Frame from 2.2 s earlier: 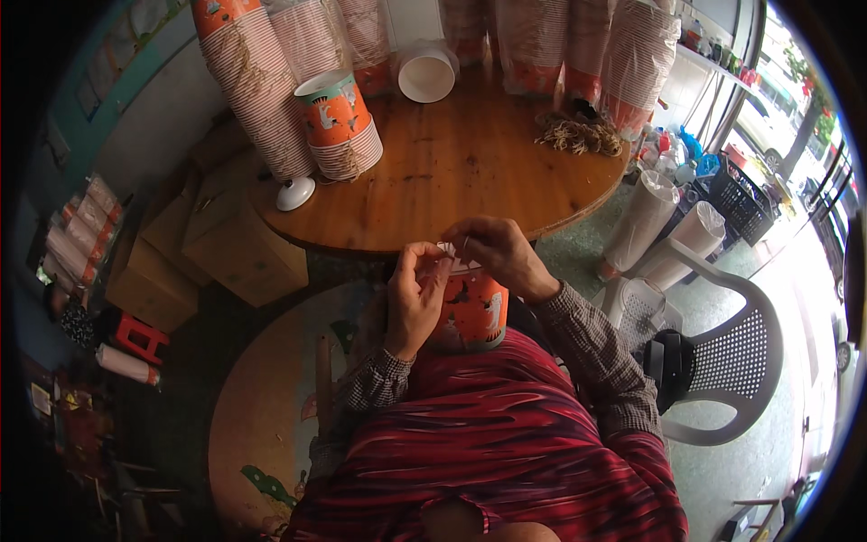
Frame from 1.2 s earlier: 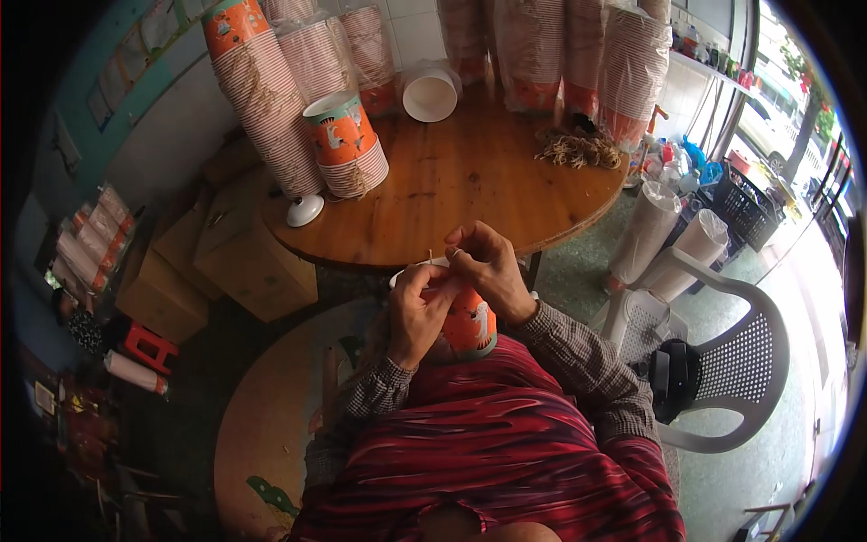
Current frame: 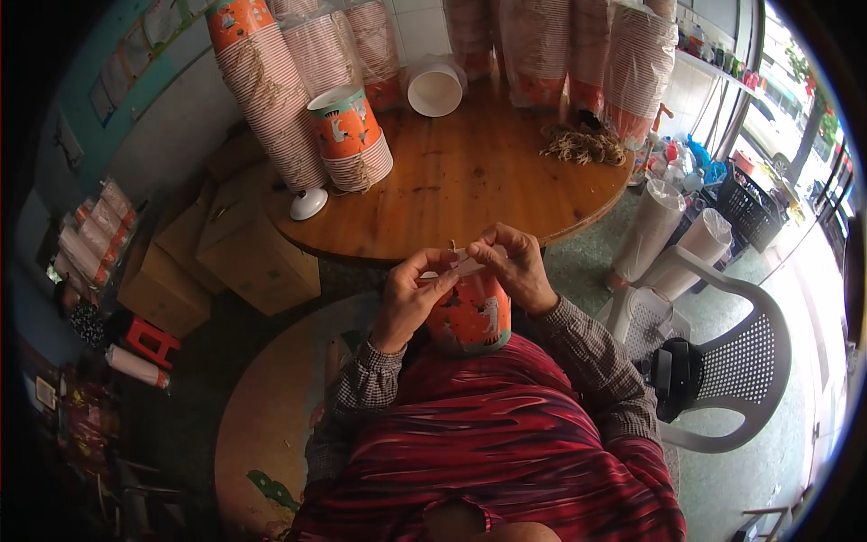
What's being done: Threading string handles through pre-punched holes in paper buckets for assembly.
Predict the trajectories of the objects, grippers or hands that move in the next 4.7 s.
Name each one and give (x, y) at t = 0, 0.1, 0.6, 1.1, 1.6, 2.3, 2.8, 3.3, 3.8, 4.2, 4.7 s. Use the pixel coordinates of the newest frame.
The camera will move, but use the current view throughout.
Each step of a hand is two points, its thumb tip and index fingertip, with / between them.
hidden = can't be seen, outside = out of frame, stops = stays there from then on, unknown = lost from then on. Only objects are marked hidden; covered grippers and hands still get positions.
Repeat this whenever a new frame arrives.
right hand: (473, 248)/(479, 252) (478, 242)/(485, 246) (469, 285)/(482, 279) (466, 268)/(467, 264) (473, 281)/(480, 276) stops

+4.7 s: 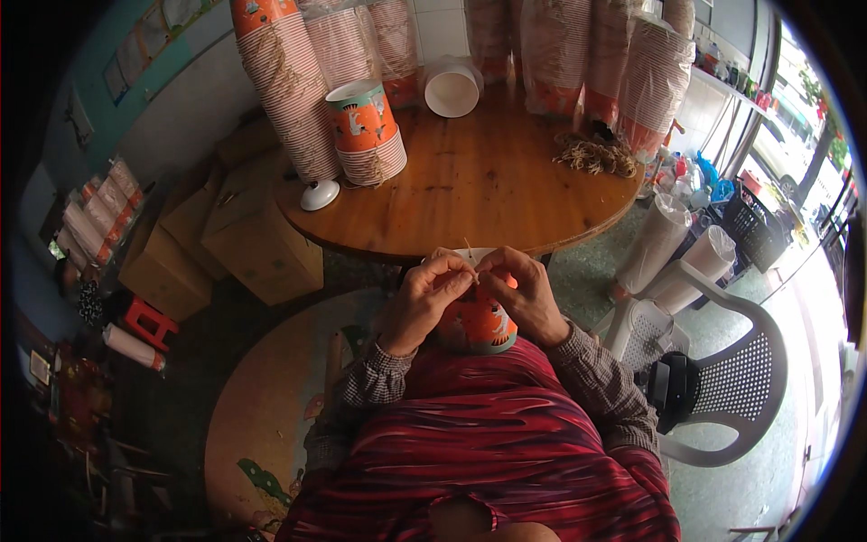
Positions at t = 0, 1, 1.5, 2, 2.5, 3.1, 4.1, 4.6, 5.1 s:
piece of twine: (475, 271) (473, 264) (474, 267) (473, 271) (476, 271) (476, 264) (469, 259) (461, 263) (460, 257)
left hand: (470, 273)/(475, 275) (466, 269)/(468, 268) (469, 272)/(470, 270) (459, 277)/(461, 276) (461, 283)/(463, 283) (471, 273)/(470, 267) (469, 270)/(471, 267) (457, 269)/(456, 270) (459, 269)/(458, 261)
right hand: (486, 276)/(486, 272) (483, 275)/(478, 266) (488, 268)/(487, 265) (492, 262)/(492, 262) (496, 253)/(495, 256) (489, 256)/(487, 250) (479, 254)/(475, 252) (479, 272)/(475, 256) (476, 259)/(474, 248)

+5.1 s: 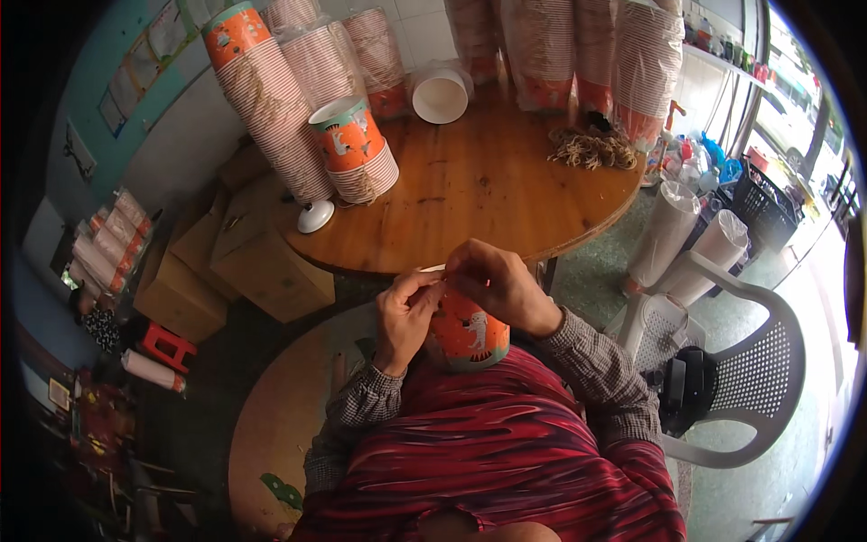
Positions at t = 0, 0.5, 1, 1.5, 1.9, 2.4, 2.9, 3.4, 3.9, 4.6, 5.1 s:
orange paper bucket: (467, 320) (466, 310) (461, 310) (455, 319) (461, 319) (461, 321) (462, 319) (463, 316) (456, 288) (469, 289) (473, 296)
piece of twine: (444, 276) (461, 269) (458, 291) (453, 289) (448, 282) (440, 281) (449, 278) (463, 287) (454, 260) (399, 253) (415, 269)
left hand: (446, 288)/(444, 279) (447, 283)/(446, 280) (449, 293)/(447, 288) (448, 293)/(447, 288) (440, 290)/(441, 283) (439, 288)/(437, 285) (445, 295)/(440, 290) (454, 305)/(449, 298) (440, 339)/(444, 331) (437, 328)/(442, 324) (430, 326)/(433, 321)
right hand: (460, 279)/(457, 267) (486, 247)/(482, 238) (482, 276)/(471, 266) (466, 294)/(466, 290) (460, 267)/(456, 264) (447, 270)/(446, 265) (463, 260)/(463, 258) (485, 271)/(486, 267) (535, 241)/(532, 243) (508, 213)/(492, 203) (493, 267)/(482, 262)

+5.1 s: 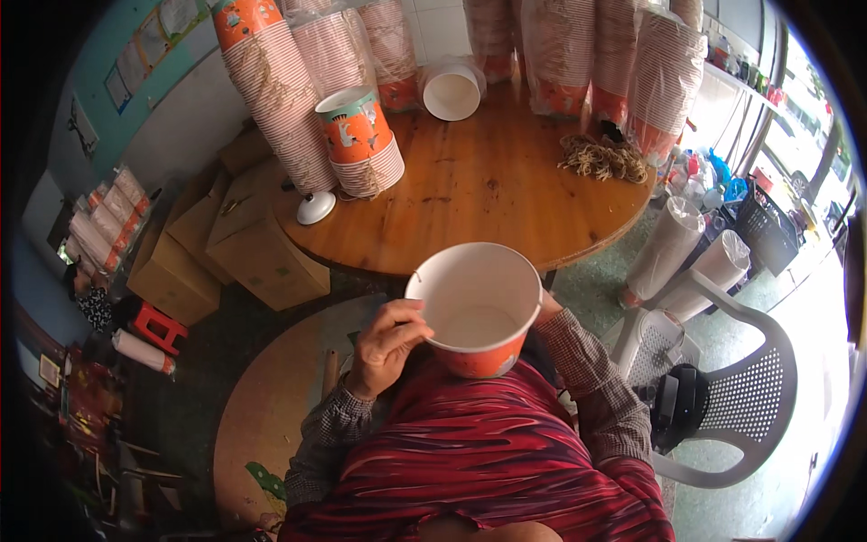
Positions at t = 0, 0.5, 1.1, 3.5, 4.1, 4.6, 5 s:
orange paper bucket: (474, 306) (432, 279) (432, 278) hidden (413, 70) (346, 81) (345, 107)
piece of twine: (416, 275) (499, 276) (495, 274) hidden (380, 52) (356, 108) (343, 144)
left hand: (429, 336)/(434, 332) (405, 334)/(414, 326) (404, 333)/(414, 325) (373, 302)/(372, 291) (423, 327)/(429, 326) (427, 336)/(430, 336) (426, 343)/(425, 339)
right hand: (496, 277)/(484, 271) (524, 270)/(510, 270) (506, 272)/(503, 279) unknown

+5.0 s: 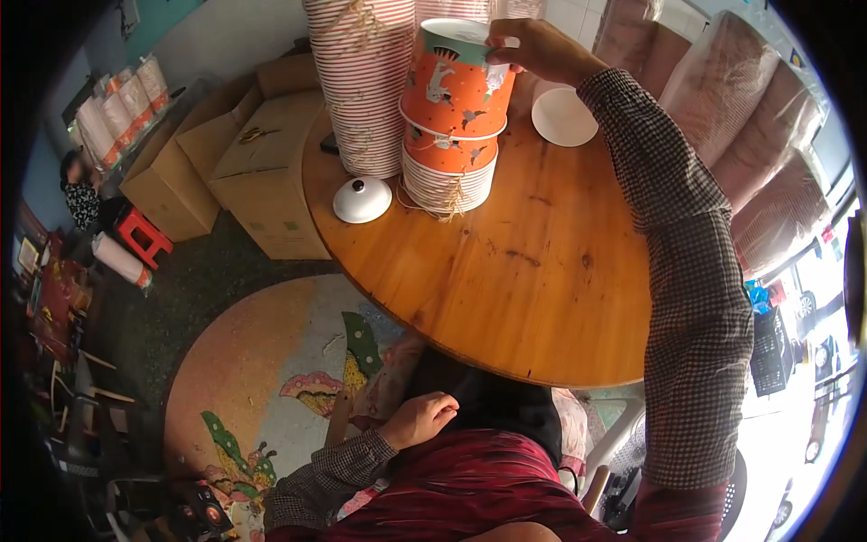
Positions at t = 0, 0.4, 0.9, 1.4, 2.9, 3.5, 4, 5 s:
orange paper bucket: (458, 84) (456, 108) stops
piece of twine: (440, 140) (448, 165) hidden hidden hidden hidden hidden hidden
piece of twine: hidden hidden hidden hidden (696, 228) (751, 209) (597, 335) (562, 341)
left hand: (457, 413)/(457, 407) (453, 412)/(452, 405) (453, 416)/(452, 408) (451, 417)/(450, 408) (483, 419)/(483, 412) (494, 431)/(496, 422) (490, 408)/(506, 411) (479, 414)/(478, 423)
right hand: (494, 58)/(503, 50) (488, 87)/(494, 77) (490, 98)/(490, 86) (519, 96)/(514, 78) (708, 198)/(704, 198) (810, 166)/(804, 134) (544, 352)/(535, 348) (494, 410)/(486, 399)

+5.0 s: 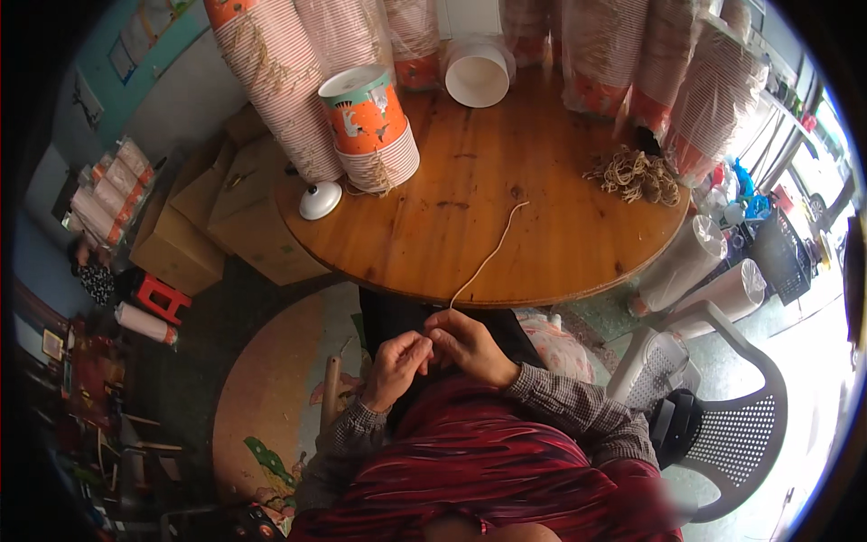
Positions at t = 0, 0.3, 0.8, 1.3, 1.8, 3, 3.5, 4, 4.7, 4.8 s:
piece of twine: (488, 257) (485, 257) (490, 250) (472, 273) (492, 215) (507, 160) (529, 137) (528, 152) (537, 138) (538, 135)
stack of paper buckets in plastic sleeve: (478, 70) (478, 70) (478, 70) (478, 70) (478, 70) (487, 72) (475, 106) (467, 116) (488, 101) (487, 98)
left hand: (428, 340)/(433, 351) (423, 340)/(424, 346) (428, 327)/(433, 347) (459, 223)/(455, 229) (491, 153)/(486, 150) (461, 115)/(459, 112) (446, 169)/(446, 163) (433, 182)/(426, 178) (463, 161)/(456, 161) (464, 156)/(457, 157)
right hand: (437, 332)/(432, 325) (432, 338)/(430, 332) (441, 341)/(436, 335) (477, 223)/(474, 219) (503, 152)/(502, 149) (528, 104)/(524, 105) (532, 143)/(528, 146) (530, 164)/(524, 170) (546, 140)/(542, 145) (545, 136)/(541, 142)

